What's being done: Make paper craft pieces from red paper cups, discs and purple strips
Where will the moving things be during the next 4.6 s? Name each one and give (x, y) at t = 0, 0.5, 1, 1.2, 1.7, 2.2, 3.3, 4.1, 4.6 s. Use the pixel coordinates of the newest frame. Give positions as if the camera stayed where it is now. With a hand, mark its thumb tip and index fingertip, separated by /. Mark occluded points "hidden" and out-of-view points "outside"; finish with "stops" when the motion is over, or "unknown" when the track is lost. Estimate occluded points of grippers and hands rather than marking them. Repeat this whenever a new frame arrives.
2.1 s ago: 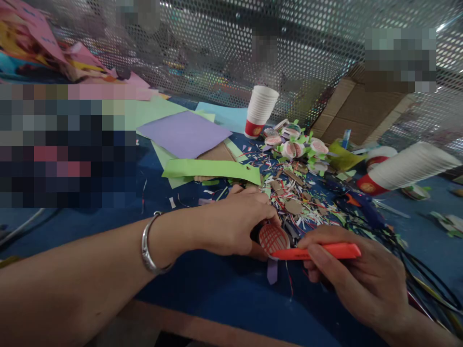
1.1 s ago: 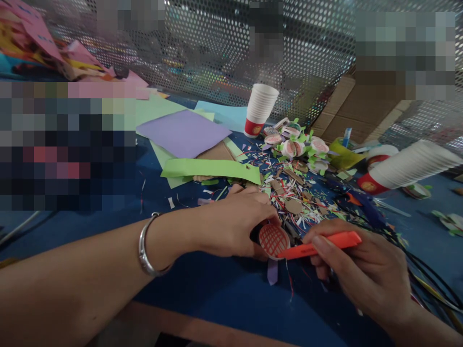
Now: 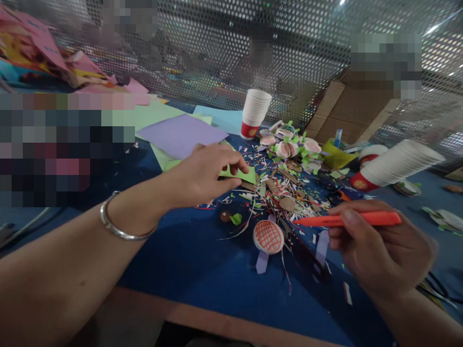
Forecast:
orange marker: hidden hidden hidden (354, 227) (349, 226) (346, 226) (345, 231) (318, 227) (306, 224)
small brown cardboard disc: (225, 217) (226, 216) (258, 214) (267, 233) (267, 238) (267, 237) (267, 235) (269, 234) hidden
left hand: (241, 182)/(244, 177) (223, 216)/(229, 212) (255, 212)/(252, 210) (267, 231)/(273, 232) (258, 211)/(262, 215) (264, 265)/(264, 251) (269, 241)/(273, 222) (248, 248)/(251, 258) unknown

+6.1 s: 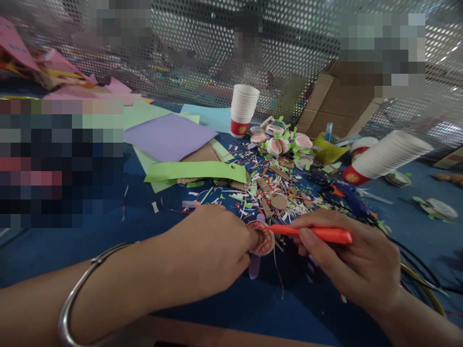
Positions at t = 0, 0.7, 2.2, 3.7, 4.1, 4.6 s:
orange marker: (309, 233) (319, 205) (295, 214) stops
grey pen: hidden hidden hidden (271, 217) (272, 223) (243, 203)
grey pen cap: hidden hidden hidden (284, 216) (287, 222) (298, 198)
left hand: (242, 249)/(238, 260) (258, 245)/(245, 252) (252, 248)/(250, 252) (272, 220)/(267, 219) (277, 219)/(262, 250) (264, 197)/(259, 218)
right hand: (300, 231)/(293, 228) (316, 208)/(312, 201) unknown

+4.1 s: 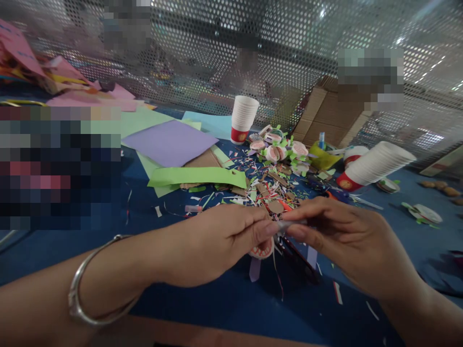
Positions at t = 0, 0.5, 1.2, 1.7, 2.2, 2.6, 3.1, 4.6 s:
grey pen: (273, 227) (246, 207) (309, 226) (291, 229) (291, 229) (298, 235) (290, 228) (286, 225)
grey pen cap: (287, 226) (296, 203) hidden hidden hidden hidden hidden hidden
left hand: (279, 222)/(265, 251) (266, 202)/(261, 222) (257, 216)/(254, 228) (232, 250)/(251, 255) (232, 251)/(236, 261) (234, 251)/(239, 261) (233, 250)/(243, 258) (231, 251)/(247, 257)
right hand: (287, 230)/(283, 221) (293, 204)/(289, 198) (298, 227)/(293, 222) (287, 231)/(282, 226) (289, 229)/(284, 228) (293, 233)/(288, 237) (287, 226)/(281, 226) (284, 225)/(278, 223)

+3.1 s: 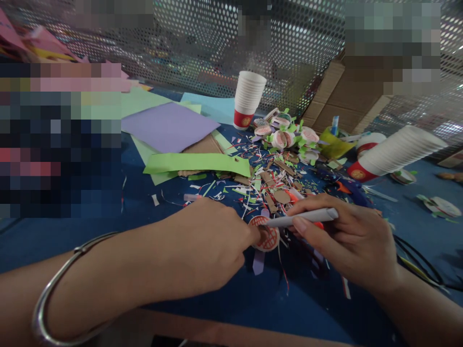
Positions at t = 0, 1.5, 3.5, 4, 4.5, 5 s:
grey pen: (299, 220) (295, 217) (297, 250) (306, 248) (315, 246) (351, 227)
right hand: (295, 218)/(289, 218) (292, 216)/(286, 215) (287, 245)/(276, 246) unknown

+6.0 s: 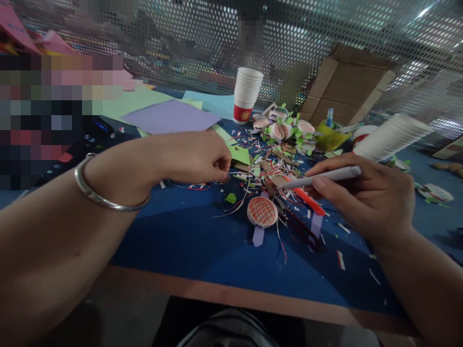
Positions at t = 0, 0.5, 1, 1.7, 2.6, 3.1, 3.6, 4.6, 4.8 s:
red crosshatched cup disc with purple strip: (262, 212) (262, 212) (262, 211) (262, 211) (261, 211) (268, 185) (266, 175) (279, 176) (277, 176)
small brown cardboard disc: (224, 178) hidden hidden hidden hidden hidden hidden (238, 191) (238, 191)
grey pen: (320, 178) (298, 194) (300, 193) (301, 196) (305, 203) (313, 176) (289, 199) stops
left hand: (225, 176)/(221, 179) (245, 191)/(242, 183) (262, 233)/(270, 195) (265, 231)/(258, 211) (264, 229)/(258, 206) (268, 202)/(269, 176) (257, 182)/(276, 165) (272, 182)/(271, 173) (273, 175)/(275, 174)
right hand: (311, 179)/(308, 178) (293, 195)/(288, 195) (295, 195)/(288, 195) (296, 198)/(290, 197) (299, 203)/(295, 206) (306, 178)/(300, 173) (300, 204)/(286, 185) (298, 174)/(296, 173) (291, 180)/(289, 171)

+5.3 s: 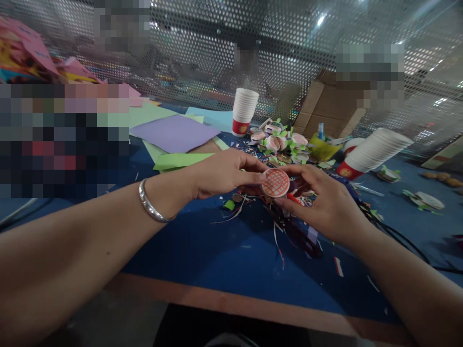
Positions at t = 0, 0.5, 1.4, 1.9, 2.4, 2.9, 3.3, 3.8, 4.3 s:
red crosshatched cup disc with purple strip: (275, 182) (283, 179) (270, 180) (282, 165) (281, 169) (280, 168) (279, 159) (280, 169) (275, 162)
left hand: (270, 181)/(276, 179) (274, 169)/(267, 175) (276, 193)/(270, 180) (298, 177)/(273, 163) (284, 174)/(267, 159) (283, 171)/(266, 158) (288, 166)/(268, 153) (287, 172)/(269, 161) (281, 169)/(269, 159)
right hand: (276, 197)/(277, 172) (281, 193)/(286, 168) (287, 188)/(286, 166) (276, 194)/(278, 199) (278, 192)/(283, 202) (277, 196)/(287, 202) (282, 185)/(290, 197) (281, 187)/(291, 201) (281, 187)/(289, 203)

